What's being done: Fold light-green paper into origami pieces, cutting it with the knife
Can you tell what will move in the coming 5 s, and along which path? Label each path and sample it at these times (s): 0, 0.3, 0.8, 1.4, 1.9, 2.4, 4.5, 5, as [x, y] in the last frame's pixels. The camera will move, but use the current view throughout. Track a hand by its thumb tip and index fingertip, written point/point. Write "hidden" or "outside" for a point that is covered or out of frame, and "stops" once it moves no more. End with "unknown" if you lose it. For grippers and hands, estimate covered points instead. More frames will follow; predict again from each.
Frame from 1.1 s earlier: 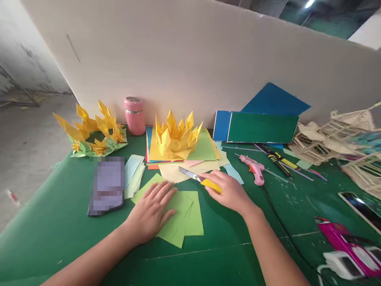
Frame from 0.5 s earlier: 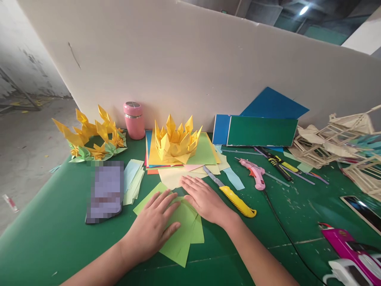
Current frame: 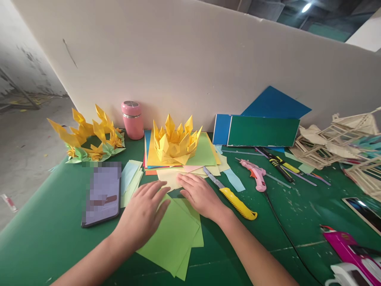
light-green paper sheet: [168, 235] [168, 235] [168, 235] [168, 235] [168, 235] [171, 235] [183, 203] [184, 207]
pile of light-green paper sheets: [179, 239] [179, 239] [179, 239] [179, 239] [179, 239] [178, 241] [171, 242] [171, 242]
cream paper sheets: [176, 177] [174, 178] [174, 178] [197, 163] hidden hidden hidden hidden
left hand: [170, 201]/[172, 191] [153, 176]/[157, 175] [164, 170]/[167, 168] [158, 166]/[169, 159] [166, 194]/[173, 180] [167, 224]/[170, 195] unknown
right hand: [179, 190]/[173, 180] [178, 187]/[174, 182] [174, 185]/[173, 173] [163, 162]/[162, 155] [181, 203]/[173, 188] [186, 220]/[180, 197] [199, 189]/[201, 181] [198, 191]/[199, 181]

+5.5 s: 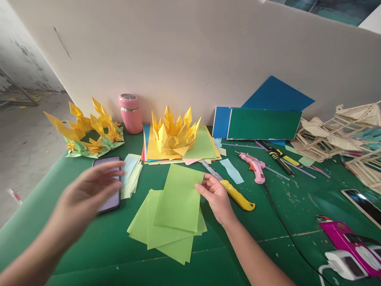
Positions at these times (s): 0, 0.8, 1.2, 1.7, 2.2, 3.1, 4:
right hand: [195, 183]/[196, 176] [182, 199]/[172, 182] [182, 192]/[178, 174] [172, 195]/[174, 193] [177, 191]/[176, 192] [178, 192]/[180, 193] [180, 184]/[183, 191]

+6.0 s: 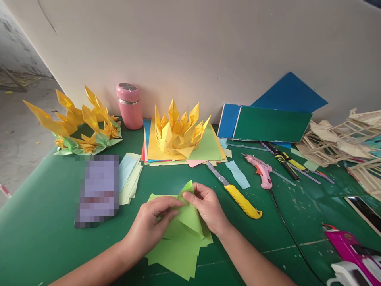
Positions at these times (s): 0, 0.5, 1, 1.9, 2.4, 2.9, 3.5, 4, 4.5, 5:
light-green paper sheet: [187, 214] [187, 214] [182, 213] [177, 214] [177, 214] [177, 212] [179, 211] [184, 214] stops
left hand: [175, 209]/[184, 206] [175, 211]/[186, 205] [172, 206]/[180, 201] [166, 230]/[168, 239] [161, 228]/[167, 234] [162, 218]/[172, 221] [165, 210]/[173, 214] [165, 210]/[176, 209] [161, 206]/[174, 207] [172, 204]/[180, 195]
right hand: [181, 194]/[187, 198] [182, 193]/[185, 196] [188, 202]/[180, 197] [183, 213]/[169, 209] [182, 213]/[168, 208] [181, 211]/[169, 204] [184, 204]/[172, 199] [179, 185]/[179, 186] [178, 188]/[177, 192] [178, 187]/[179, 188]

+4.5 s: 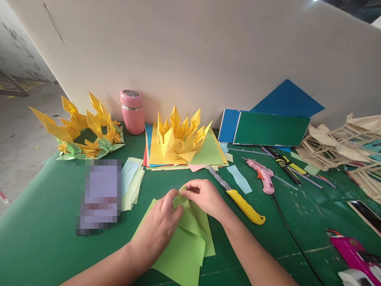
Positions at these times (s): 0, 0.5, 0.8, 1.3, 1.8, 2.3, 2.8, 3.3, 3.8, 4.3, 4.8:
light-green paper sheet: [188, 219] [187, 220] [188, 220] [187, 221] [188, 219] [187, 219] [182, 214] [180, 220] [182, 225] stops
left hand: [163, 212]/[176, 213] [175, 210]/[183, 201] [176, 209]/[183, 200] [174, 209]/[186, 199] [173, 208]/[187, 198] [175, 209]/[187, 198] [175, 205]/[180, 194] [175, 202]/[177, 190] [173, 202]/[179, 190] [172, 202]/[180, 192] [169, 204]/[185, 199]
right hand: [181, 193]/[180, 197] [181, 193]/[181, 193] [182, 192]/[181, 193] [184, 189]/[182, 191] [181, 189]/[183, 191] [182, 188]/[185, 187] [189, 202]/[180, 198] [187, 208]/[179, 194] [210, 220]/[194, 211] [220, 227]/[205, 231] [190, 210]/[189, 203]

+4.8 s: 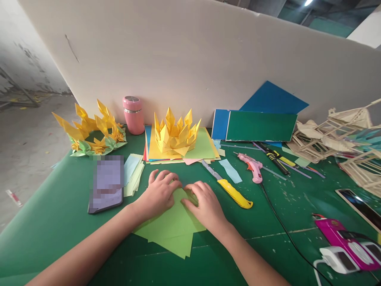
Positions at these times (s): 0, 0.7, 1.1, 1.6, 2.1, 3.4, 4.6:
light-green paper sheet: [177, 211] [175, 205] [178, 207] [183, 204] [174, 207] [178, 199] [179, 199]
left hand: [166, 192]/[180, 188] [161, 174]/[164, 181] [174, 185]/[180, 186] [168, 183]/[172, 190] [169, 194]/[175, 195] [173, 203]/[177, 197] [174, 204]/[179, 204]
right hand: [185, 198]/[184, 192] [191, 193]/[189, 201] [190, 192]/[188, 195] [200, 202]/[187, 211] [191, 211]/[176, 216] [182, 199]/[190, 202] [201, 200]/[190, 208]

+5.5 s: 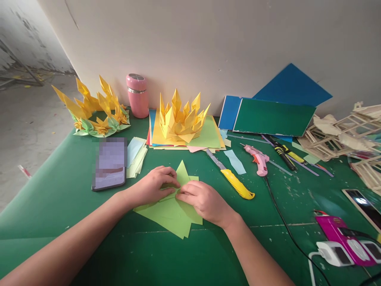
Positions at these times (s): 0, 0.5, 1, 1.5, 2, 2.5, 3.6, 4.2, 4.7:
yellow utility knife: [231, 177] [231, 177] [231, 177] [228, 174] [234, 173] [218, 180] [218, 181] [214, 183] [213, 186]
left hand: [175, 189]/[179, 189] [173, 187]/[176, 191] [174, 189]/[179, 189] [174, 195]/[177, 189] [174, 191]/[177, 192] [178, 193]/[176, 193] [173, 181]/[182, 184] stops
right hand: [185, 194]/[175, 199] [170, 203]/[161, 205] [191, 192]/[181, 200] [220, 172]/[215, 165] [228, 171]/[220, 164] [212, 179]/[199, 173] [209, 183]/[195, 182] [205, 185]/[191, 185] [203, 187]/[189, 186]

